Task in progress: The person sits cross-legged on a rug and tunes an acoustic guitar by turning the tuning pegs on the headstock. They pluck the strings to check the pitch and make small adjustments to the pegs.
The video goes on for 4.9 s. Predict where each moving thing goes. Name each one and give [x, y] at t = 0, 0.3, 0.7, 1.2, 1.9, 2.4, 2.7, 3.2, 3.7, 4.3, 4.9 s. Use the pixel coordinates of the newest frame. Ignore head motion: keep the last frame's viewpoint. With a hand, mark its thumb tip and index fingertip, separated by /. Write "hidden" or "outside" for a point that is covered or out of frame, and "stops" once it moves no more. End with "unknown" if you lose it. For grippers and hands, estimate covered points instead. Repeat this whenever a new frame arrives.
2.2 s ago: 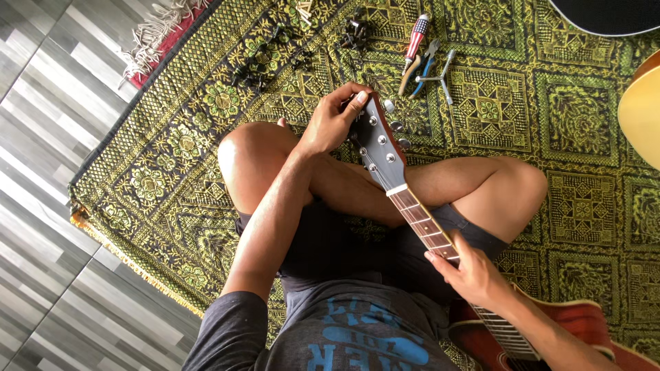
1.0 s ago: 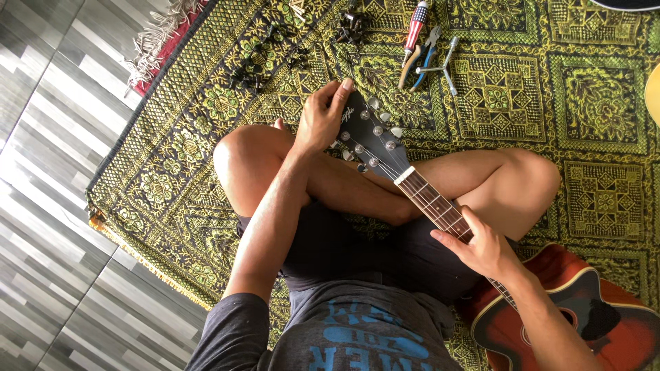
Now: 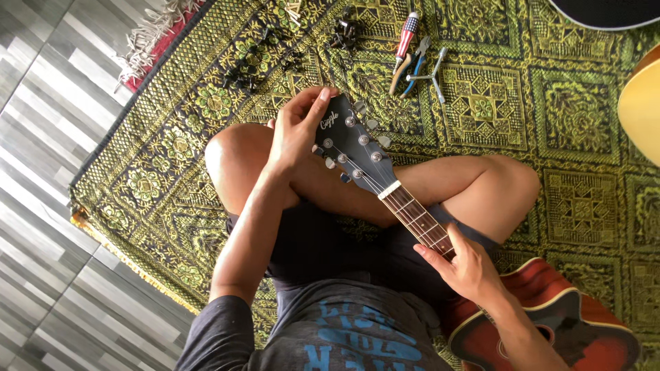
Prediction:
red sunburst acoustic guitar: [433, 237] [433, 235] [454, 262] [443, 247] [449, 227] [457, 217] [457, 218] [461, 243] [465, 252] [492, 239] [502, 239]
left hand: [327, 93]/[338, 94] [312, 138]/[319, 124] [315, 141]/[320, 132] [318, 143]/[325, 135] [346, 132]/[347, 136] [354, 135]/[346, 128] [351, 130]/[352, 129] [344, 148]/[345, 144] [341, 153]/[346, 155] [365, 132]/[374, 150] [393, 142]/[390, 142]
right hand: [419, 253]/[445, 248] [420, 249]/[436, 239] [400, 236]/[423, 229] [375, 198]/[379, 211] [394, 177]/[394, 183] [400, 169]/[398, 173] [400, 169]/[398, 175] [403, 176]/[411, 207] [403, 189]/[408, 206] [432, 175]/[434, 189] [440, 172]/[440, 182]

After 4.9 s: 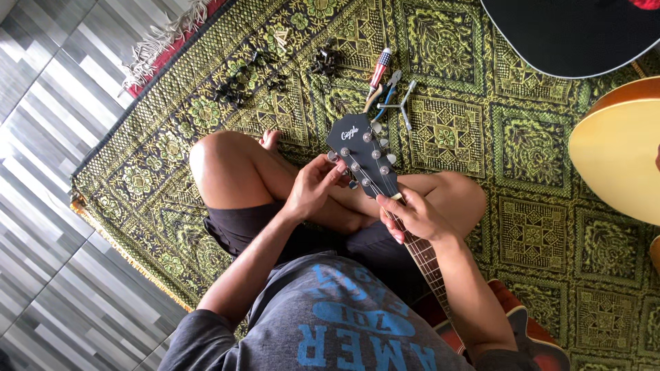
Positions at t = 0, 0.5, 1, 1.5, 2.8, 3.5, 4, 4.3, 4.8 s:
red sunburst acoustic guitar: [424, 258] [410, 252] [406, 251] [402, 246] [400, 243] [398, 247] [406, 248] [411, 248] [417, 242]
left hand: [344, 168]/[345, 166] [332, 160]/[340, 159] [324, 162]/[325, 158] [317, 154]/[327, 167] [322, 159]/[323, 164] [314, 155]/[324, 171] [330, 160]/[325, 150] [326, 145]/[338, 160] [341, 150]/[338, 144]
right hand: [379, 197]/[380, 205] [360, 186]/[361, 195] [357, 187]/[356, 195] [355, 187]/[355, 195] [354, 184]/[355, 198] [350, 186]/[352, 196] [359, 178]/[361, 193] [378, 168]/[367, 193] [391, 160]/[380, 197]

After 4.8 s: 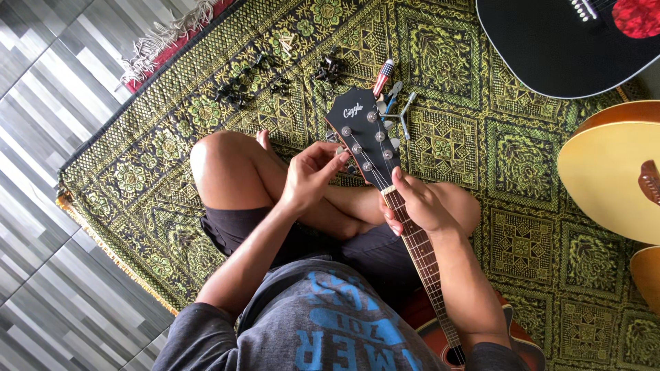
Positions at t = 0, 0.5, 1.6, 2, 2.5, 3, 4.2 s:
red sunburst acoustic guitar: [420, 249] [418, 250] [402, 252] stops
left hand: [347, 156]/[344, 150] [335, 150]/[342, 161] [322, 152]/[328, 174] [329, 165]/[323, 160] [318, 154]/[327, 171] [325, 166]/[319, 160] [331, 166]/[325, 157]
right hand: [397, 168]/[385, 204] [395, 169]/[381, 199] [372, 177]/[358, 197] stops

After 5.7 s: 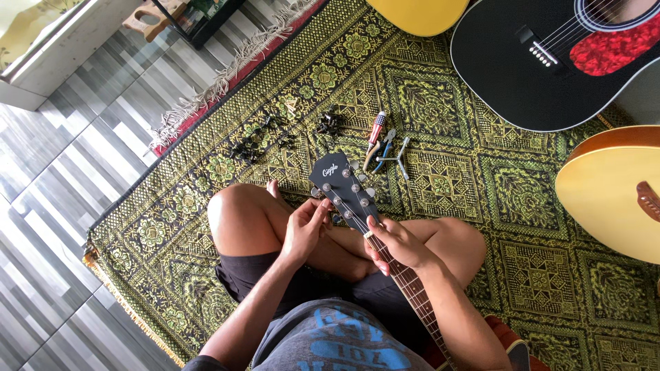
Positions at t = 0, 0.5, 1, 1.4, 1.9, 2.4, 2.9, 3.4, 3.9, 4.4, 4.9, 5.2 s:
right hand: [367, 218]/[362, 239] [361, 224]/[360, 239] [355, 228]/[357, 230] stops

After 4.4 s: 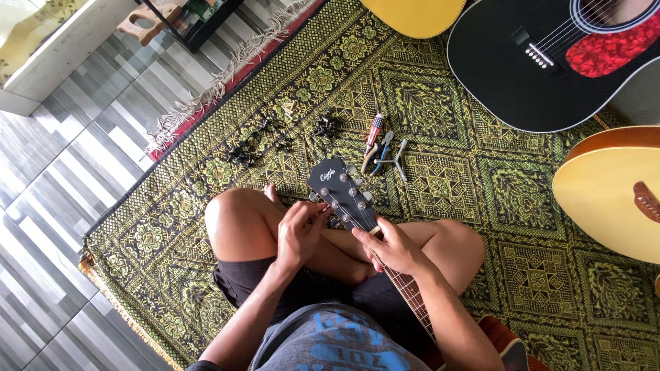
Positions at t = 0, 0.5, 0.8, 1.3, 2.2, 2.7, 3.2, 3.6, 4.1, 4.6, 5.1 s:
left hand: [331, 213]/[324, 210] [325, 206]/[330, 216] [330, 212]/[326, 211] [330, 212]/[326, 206] [330, 212]/[326, 209] [330, 213]/[326, 205] [325, 204]/[337, 218] [330, 210]/[333, 214] [331, 211]/[329, 204] [332, 213]/[332, 209] [323, 205]/[335, 220]

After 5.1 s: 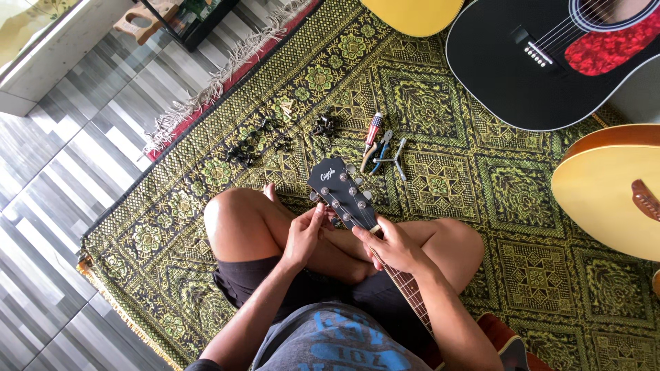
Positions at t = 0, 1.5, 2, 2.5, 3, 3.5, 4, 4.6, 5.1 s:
left hand: [324, 204]/[336, 219] [323, 209]/[332, 216] [329, 214]/[329, 205] [328, 213]/[327, 204] [319, 206]/[332, 216] [322, 208]/[328, 219] [328, 215]/[323, 210] [319, 205]/[327, 222] [326, 209]/[325, 217]

